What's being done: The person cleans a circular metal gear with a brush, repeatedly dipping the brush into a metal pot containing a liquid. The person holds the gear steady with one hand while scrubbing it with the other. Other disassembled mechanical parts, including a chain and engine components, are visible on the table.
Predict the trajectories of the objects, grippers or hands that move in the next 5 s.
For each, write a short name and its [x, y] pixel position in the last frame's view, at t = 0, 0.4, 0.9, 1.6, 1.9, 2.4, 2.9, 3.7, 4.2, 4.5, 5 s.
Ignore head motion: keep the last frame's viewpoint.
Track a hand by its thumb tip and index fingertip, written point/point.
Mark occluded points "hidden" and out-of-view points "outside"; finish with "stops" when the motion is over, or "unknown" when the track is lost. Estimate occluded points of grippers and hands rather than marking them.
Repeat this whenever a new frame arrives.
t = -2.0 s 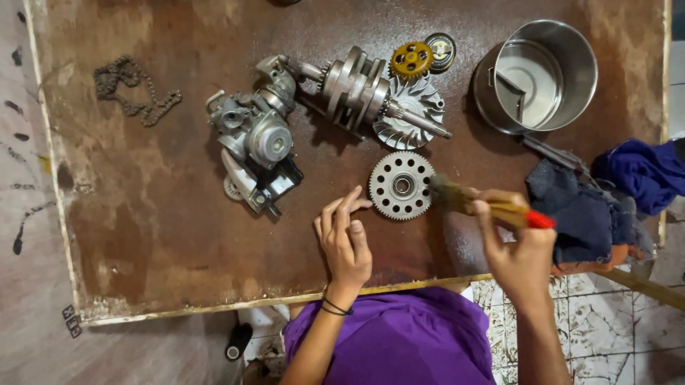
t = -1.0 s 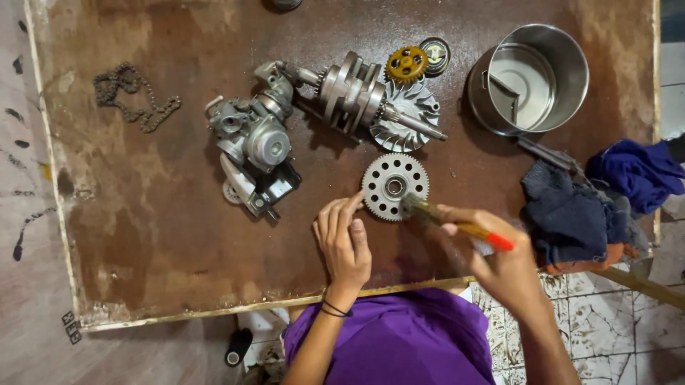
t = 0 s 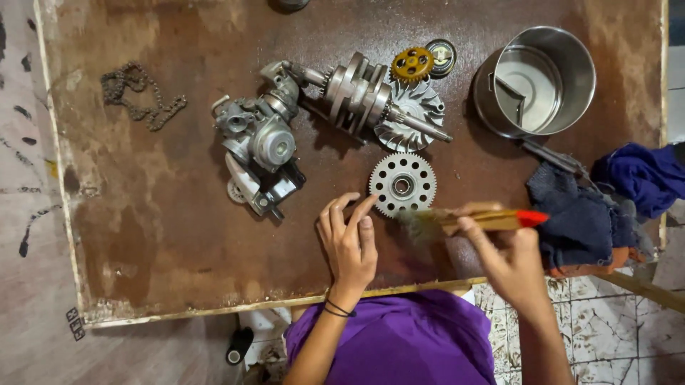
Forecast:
yellow paintbrush with red tip: [477, 220] [467, 178] [474, 186] [506, 193] [531, 188] [441, 254] [424, 260] [415, 231] [399, 229] [452, 199] [440, 221]
left hand: [368, 217]/[374, 197] [366, 218]/[373, 196] [368, 217]/[378, 202] [367, 219]/[378, 203] [367, 218]/[378, 204] [365, 218]/[376, 201] [365, 219]/[377, 199] [368, 219]/[361, 187] [365, 221]/[354, 186] stops
right hand: [461, 227]/[454, 219] [458, 178]/[457, 172] [471, 178]/[470, 175] [511, 185]/[509, 182] [523, 183]/[523, 176] [437, 264]/[429, 243] [418, 268]/[408, 248] [425, 226]/[418, 208] [403, 226]/[392, 214] [444, 204]/[446, 188] [440, 218]/[444, 206]

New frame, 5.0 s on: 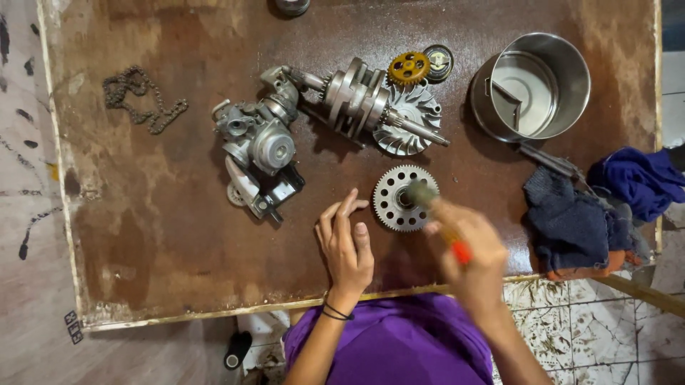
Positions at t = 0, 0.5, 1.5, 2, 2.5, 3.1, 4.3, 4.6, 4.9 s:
yellow paintbrush with red tip: [440, 222] [415, 261] [558, 116] [553, 122] [488, 220] [422, 219] [452, 223] [444, 241] [432, 239]
left hand: [363, 223]/[356, 191] [362, 221]/[357, 190] [413, 241]/[366, 187] [404, 235]/[362, 186] [406, 236]/[364, 187] [414, 233]/[356, 187] [407, 234]/[361, 188] stops
right hand: [439, 220]/[443, 208] [422, 250]/[416, 235] [553, 116]/[553, 113] [557, 127]/[557, 114] [472, 225]/[476, 214] [419, 231]/[410, 213] [441, 230]/[442, 214] [433, 251]/[433, 237] [426, 246]/[423, 227]

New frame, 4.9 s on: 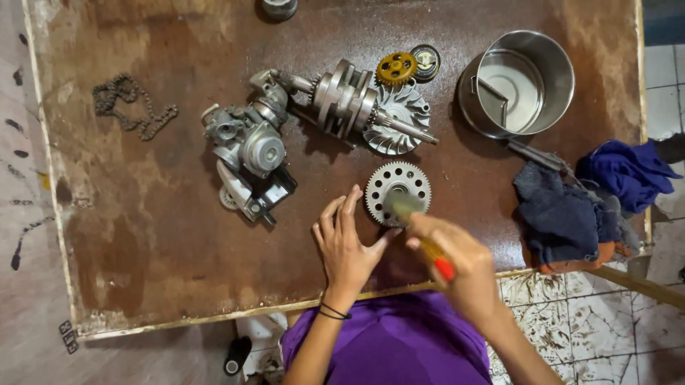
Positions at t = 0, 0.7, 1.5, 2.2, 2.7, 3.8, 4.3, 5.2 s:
yellow paintbrush with red tip: [423, 235] [463, 226] [466, 215] [469, 209] [468, 216] [454, 225] [469, 208] [503, 191]
left hand: [397, 235]/[355, 187] [396, 230]/[357, 187] [397, 229]/[357, 188] [393, 226]/[355, 187] [391, 225]/[355, 187] [391, 228]/[355, 187] [394, 228]/[353, 187] [370, 219]/[356, 191]
right hand: [417, 243]/[414, 224] [455, 231]/[452, 216] [463, 229]/[451, 212] [461, 218]/[459, 200] [459, 223]/[451, 211] [449, 234]/[444, 221] [473, 225]/[461, 206] [491, 190]/[490, 180]

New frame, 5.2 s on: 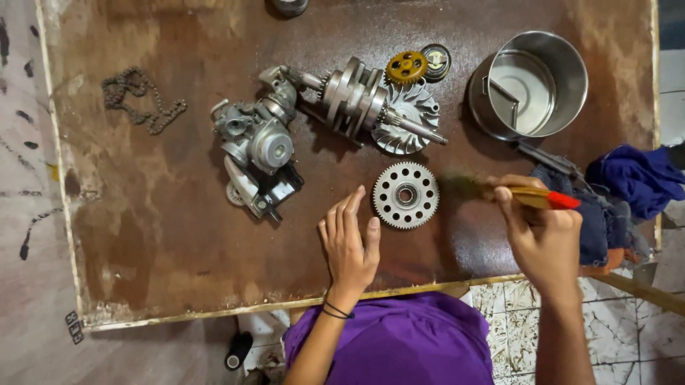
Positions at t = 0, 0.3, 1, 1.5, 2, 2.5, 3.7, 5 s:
yellow paintbrush with red tip: [511, 192] [495, 195] [485, 200] [478, 203] [475, 207] [477, 208] [446, 223] [412, 245]
right hand: [498, 192]/[497, 181] [486, 192]/[486, 184] [477, 199]/[471, 192] [470, 206]/[467, 202] [467, 211]/[464, 203] [465, 211]/[461, 198] [443, 231]/[437, 223] [407, 254]/[401, 239]

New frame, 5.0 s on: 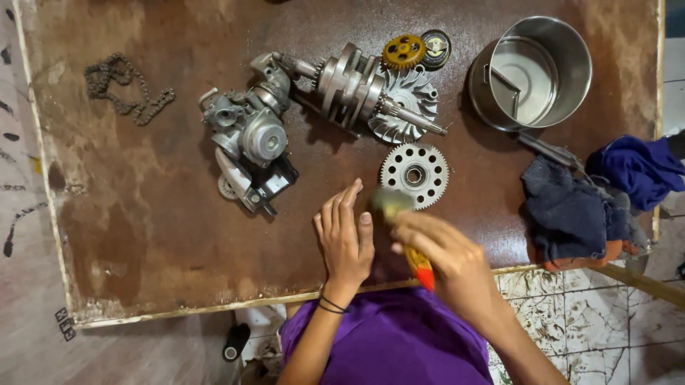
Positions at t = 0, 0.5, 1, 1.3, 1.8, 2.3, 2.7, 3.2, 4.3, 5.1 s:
yellow paintbrush with red tip: [408, 240] [422, 222] [465, 199] [436, 221] [450, 197] [449, 190] [447, 185] [451, 192] [451, 203] [421, 230]
right hand: [403, 249]/[397, 234] [414, 235]/[412, 214] [455, 205]/[458, 189] [423, 232]/[425, 214] [441, 206]/[440, 187] [444, 191]/[441, 183] [441, 186]/[437, 174] [445, 198]/[440, 190] [441, 213]/[442, 194] [415, 249]/[406, 226]

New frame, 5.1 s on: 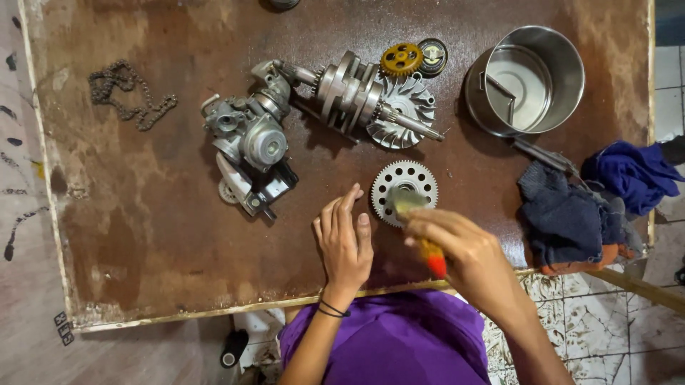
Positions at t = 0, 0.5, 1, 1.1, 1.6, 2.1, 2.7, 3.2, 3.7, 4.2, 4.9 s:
yellow paintbrush with red tip: [422, 232] [447, 225] [442, 231] [432, 242] [450, 227] [429, 226] [437, 217] [425, 224] [419, 222] [422, 224] [426, 217]
right hand: [416, 251]/[407, 228] [440, 233]/[436, 212] [434, 238]/[430, 215] [420, 251]/[407, 229] [440, 233]/[428, 215] [418, 235]/[404, 212] [427, 222]/[410, 204] [410, 231]/[397, 216] [410, 234]/[394, 218] [414, 234]/[398, 216] [414, 225]/[399, 208]

